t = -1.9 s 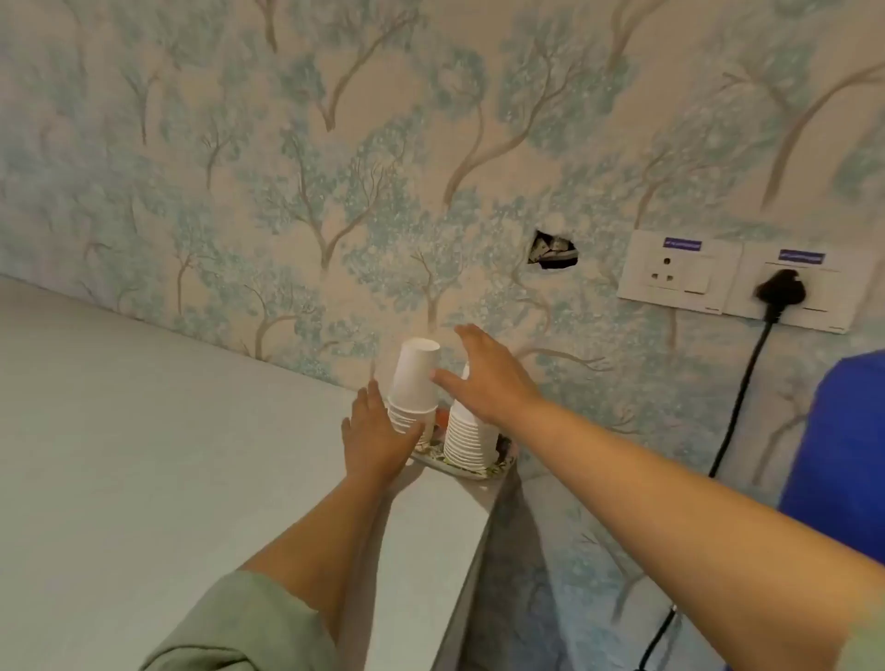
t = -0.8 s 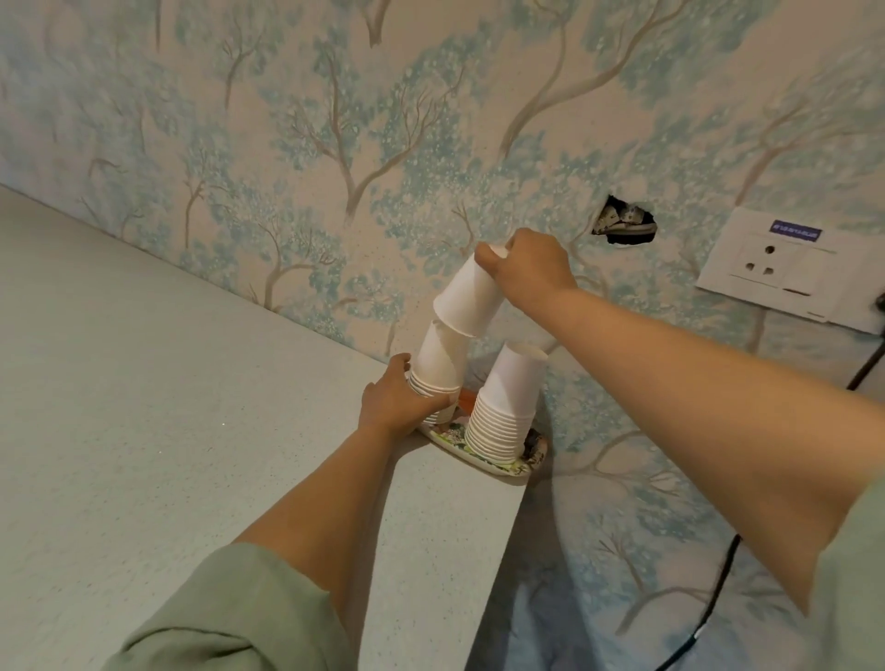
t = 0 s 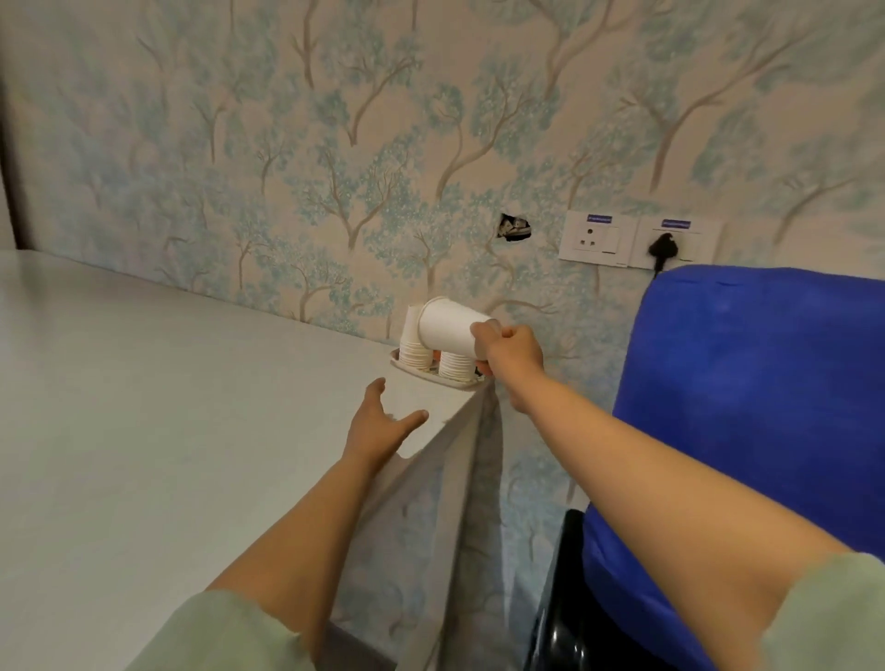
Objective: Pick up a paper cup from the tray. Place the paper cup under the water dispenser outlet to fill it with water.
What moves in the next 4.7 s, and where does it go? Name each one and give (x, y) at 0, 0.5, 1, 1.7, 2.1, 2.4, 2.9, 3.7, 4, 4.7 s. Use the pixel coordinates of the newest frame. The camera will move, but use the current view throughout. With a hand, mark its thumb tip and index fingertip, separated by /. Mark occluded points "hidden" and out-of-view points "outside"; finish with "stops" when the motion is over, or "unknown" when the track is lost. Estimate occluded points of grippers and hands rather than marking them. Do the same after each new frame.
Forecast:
white paper cup: (454, 328) (434, 435) (479, 582) outside outside outside outside outside outside outside
left hand: (427, 411)/(384, 376) (393, 449)/(380, 435) (486, 573)/(455, 549) outside outside outside outside outside outside outside
right hand: (471, 323)/(487, 337) (450, 456)/(480, 445) (464, 647)/(521, 580) outside outside outside outside outside outside outside

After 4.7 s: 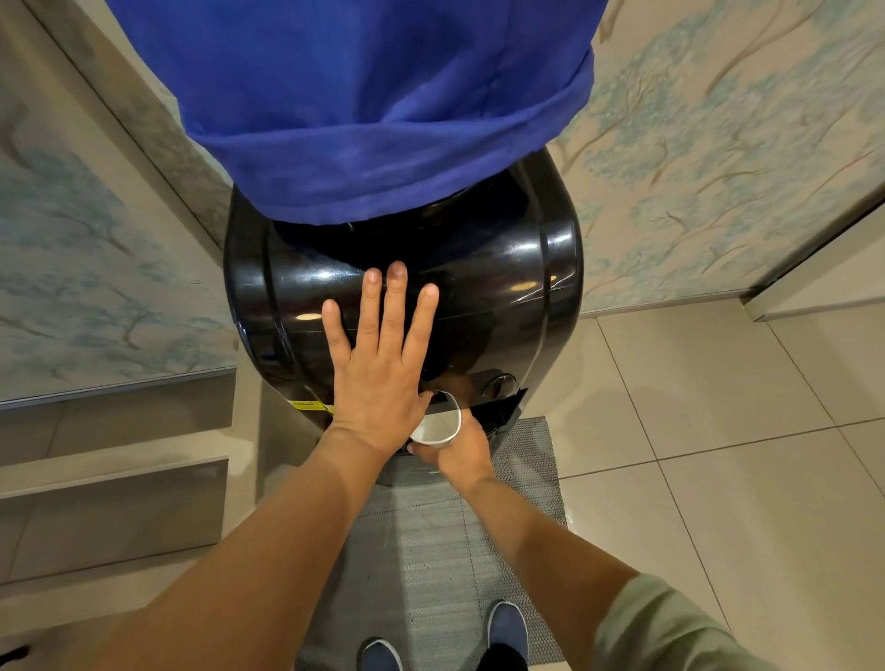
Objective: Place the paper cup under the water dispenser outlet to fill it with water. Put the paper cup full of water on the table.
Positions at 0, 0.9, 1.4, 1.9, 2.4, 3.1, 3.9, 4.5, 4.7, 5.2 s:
white paper cup: (436, 423) (437, 429) (437, 431) (438, 435) (441, 471) (403, 536) outside hidden hidden hidden
left hand: (418, 380)/(418, 276) (419, 380)/(418, 282) (414, 377)/(417, 279) (417, 381)/(417, 280) (439, 417)/(423, 288) (238, 455)/(250, 393) unknown
right hand: (401, 451)/(433, 410) (403, 458)/(436, 412) (404, 460)/(436, 418) (405, 462)/(438, 422) (414, 507)/(444, 447) (360, 608)/(403, 474) outside unknown

